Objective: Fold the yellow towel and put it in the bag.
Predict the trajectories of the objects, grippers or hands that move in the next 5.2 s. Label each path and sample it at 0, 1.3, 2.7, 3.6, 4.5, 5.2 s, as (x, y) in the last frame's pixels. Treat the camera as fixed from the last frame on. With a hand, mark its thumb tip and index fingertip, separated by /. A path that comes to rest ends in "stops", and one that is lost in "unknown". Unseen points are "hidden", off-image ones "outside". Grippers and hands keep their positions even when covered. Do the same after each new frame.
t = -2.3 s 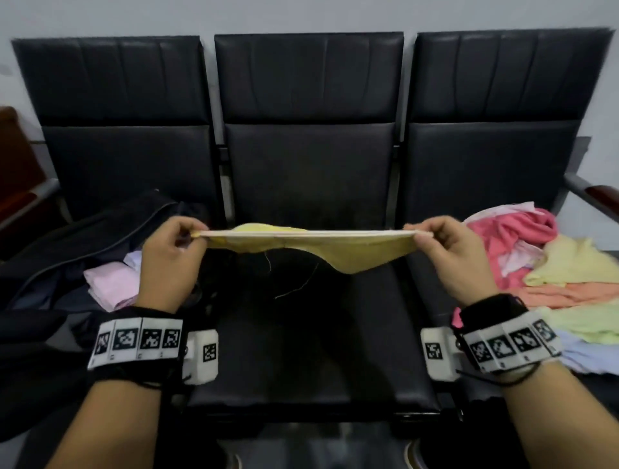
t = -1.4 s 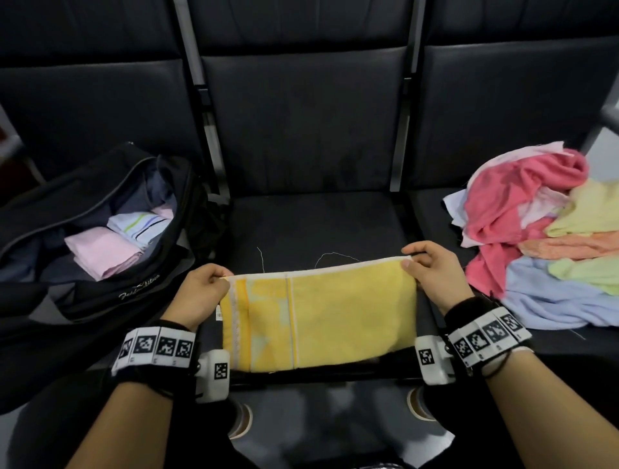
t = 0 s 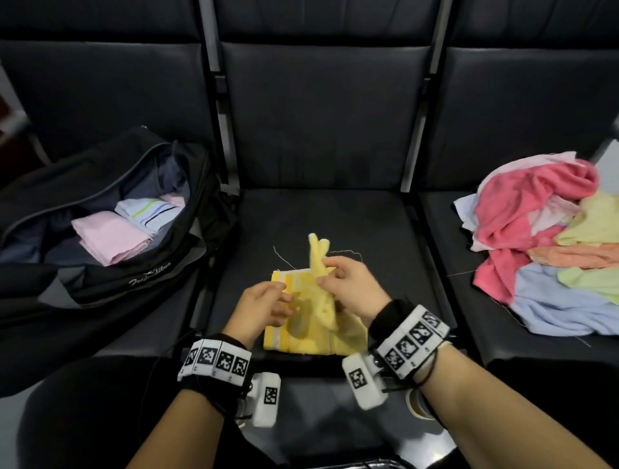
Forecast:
bright yellow patterned towel: (315, 314) (312, 300) (326, 315) (253, 292) (48, 204) (37, 240)
left hand: (280, 286)/(288, 290) (314, 341)/(311, 325) (298, 302)/(286, 311) (293, 301)/(284, 254) (78, 214)/(58, 217) (57, 263)/(46, 251)
right hand: (317, 281)/(315, 267) (338, 348)/(318, 333) (347, 302)/(361, 297) (285, 273)/(291, 249) (98, 225)/(114, 210) (74, 260)/(73, 244)

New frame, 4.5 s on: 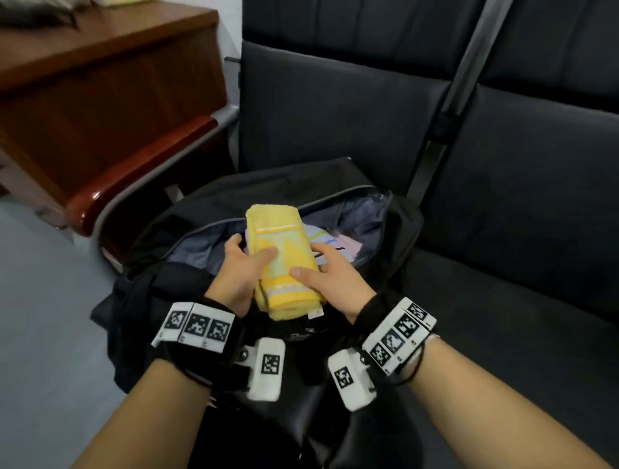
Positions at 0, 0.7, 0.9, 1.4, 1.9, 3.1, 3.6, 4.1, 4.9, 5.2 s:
bright yellow patterned towel: (281, 261) (234, 268) (234, 269) (237, 263) (215, 258) hidden hidden (236, 266) stops
left hand: (273, 246)/(248, 235) (225, 270)/(218, 251) (225, 275)/(225, 254) (242, 279)/(221, 255) (269, 280)/(251, 242) outside outside outside outside outside
right hand: (290, 270)/(303, 250) (244, 279)/(244, 257) (253, 293)/(243, 267) (245, 301)/(237, 275) (288, 324)/(271, 294) outside outside outside outside outside

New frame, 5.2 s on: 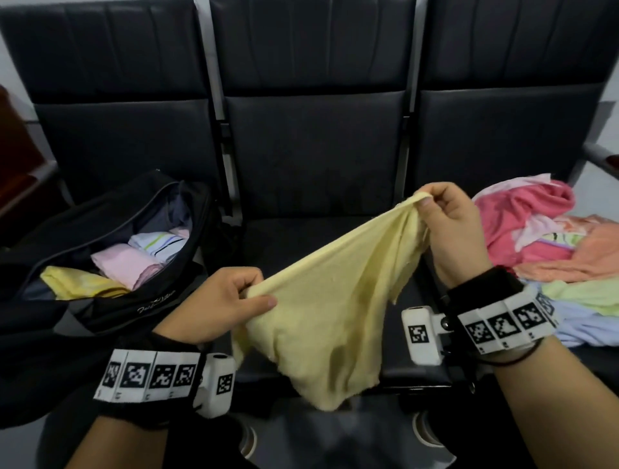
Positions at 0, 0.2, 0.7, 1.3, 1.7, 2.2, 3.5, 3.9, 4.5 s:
plain pale yellow towel: (334, 309) (335, 300) (328, 307) (332, 331) (329, 316) (300, 263) (324, 319) (307, 297) (281, 282)
left hand: (279, 303)/(251, 303) (258, 298)/(244, 296) (217, 267)/(227, 259) (330, 270)/(330, 274) (291, 253)/(292, 261) (234, 184)/(241, 185) (317, 288)/(332, 270) (275, 258)/(291, 245) (189, 230)/(199, 213)
right hand: (419, 196)/(415, 195) (443, 189)/(438, 189) (406, 217)/(401, 218) (332, 263)/(326, 265) (388, 272)/(381, 276) (400, 251)/(391, 247) (310, 279)/(318, 281) (336, 314)/(349, 312) (379, 295)/(385, 289)

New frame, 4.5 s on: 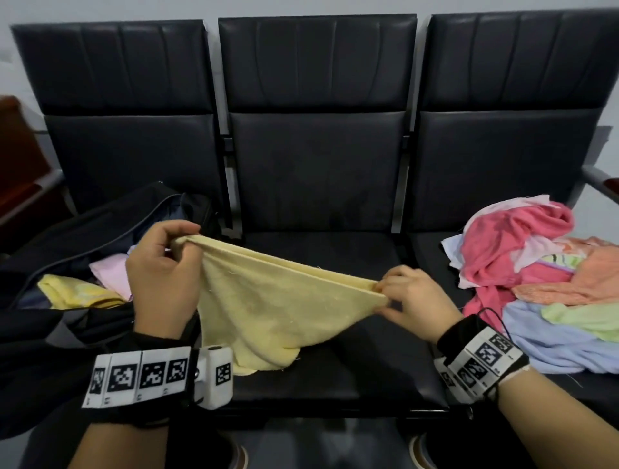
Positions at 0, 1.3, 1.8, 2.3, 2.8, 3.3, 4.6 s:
plain pale yellow towel: (276, 300) (306, 280) (311, 264) (311, 271) (321, 333) (320, 359) (335, 347)
left hand: (186, 244)/(196, 228) (138, 227)/(160, 212) (196, 200)/(213, 190) (204, 272)/(217, 265) (213, 348)/(228, 343) (226, 335)/(240, 328) (249, 349)/(261, 345)
right hand: (375, 314)/(381, 308) (460, 205)/(466, 192) (423, 172)/(423, 162) (417, 272)/(413, 259) (423, 320)/(415, 302) (415, 322)/(409, 310) (404, 323)/(411, 329)

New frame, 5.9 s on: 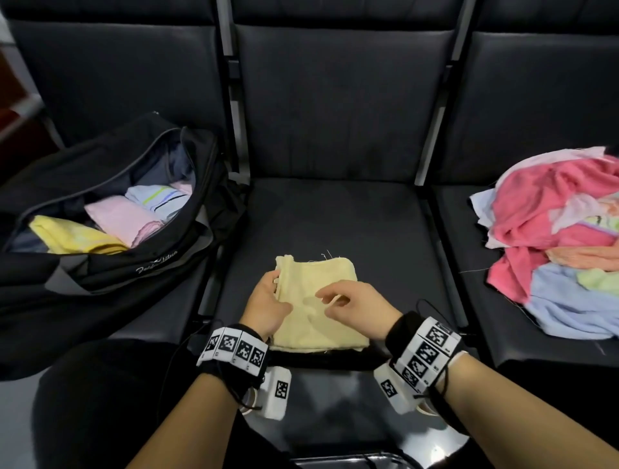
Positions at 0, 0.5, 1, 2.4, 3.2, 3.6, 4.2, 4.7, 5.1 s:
plain pale yellow towel: (311, 304) (316, 305) (317, 294) (335, 306) (334, 312) (328, 308) (264, 258) (91, 236) (83, 184)
black duffel bag: (111, 240) (111, 240) (111, 240) (111, 240) (111, 240) (111, 240) (111, 240) (111, 240) (132, 242)
left hand: (289, 309)/(288, 276) (282, 310)/(281, 281) (331, 349)/(328, 321) (298, 295)/(294, 295) (307, 306)/(301, 275) (334, 310)/(331, 293) (260, 242)/(253, 225) (66, 225)/(64, 216) outside
right hand: (327, 311)/(316, 298) (340, 348)/(326, 339) (355, 349)/(336, 338) (363, 290)/(370, 286) (359, 300)/(367, 290) (332, 290)/(324, 252) (269, 252)/(271, 241) (87, 226)/(91, 214) (78, 173)/(83, 164)

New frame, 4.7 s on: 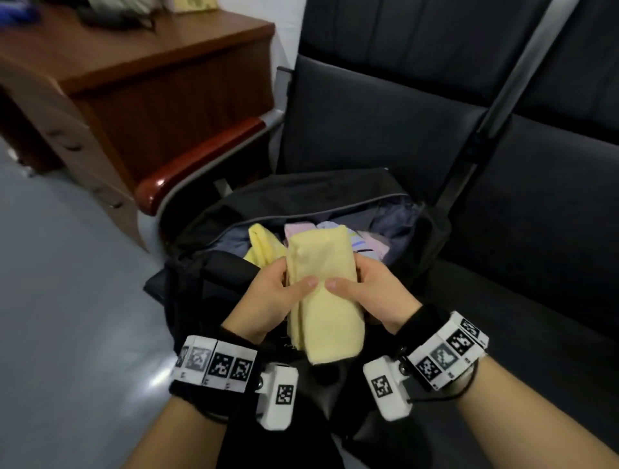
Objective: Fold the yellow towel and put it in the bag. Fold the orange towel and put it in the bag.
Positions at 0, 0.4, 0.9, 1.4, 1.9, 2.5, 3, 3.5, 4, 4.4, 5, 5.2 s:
plain pale yellow towel: (325, 292) (317, 224) (254, 260) (275, 246) (236, 253) (236, 254) (240, 250) (240, 250) hidden hidden hidden hidden
black duffel bag: (290, 261) (302, 267) (305, 265) (294, 249) (276, 228) (276, 226) (282, 236) (278, 256) stops
left hand: (314, 276)/(312, 264) (201, 241)/(196, 231) (204, 265)/(199, 248) (175, 244)/(166, 204) (168, 232)/(152, 174) (172, 237)/(159, 179) (164, 234)/(154, 185) (365, 266)/(379, 242) outside outside outside outside
right hand: (327, 283)/(328, 267) (321, 216)/(323, 205) (256, 264)/(256, 258) (277, 241)/(279, 238) (241, 256)/(245, 246) (254, 285)/(226, 270) (258, 270)/(246, 249) (453, 296)/(441, 269) outside outside outside outside

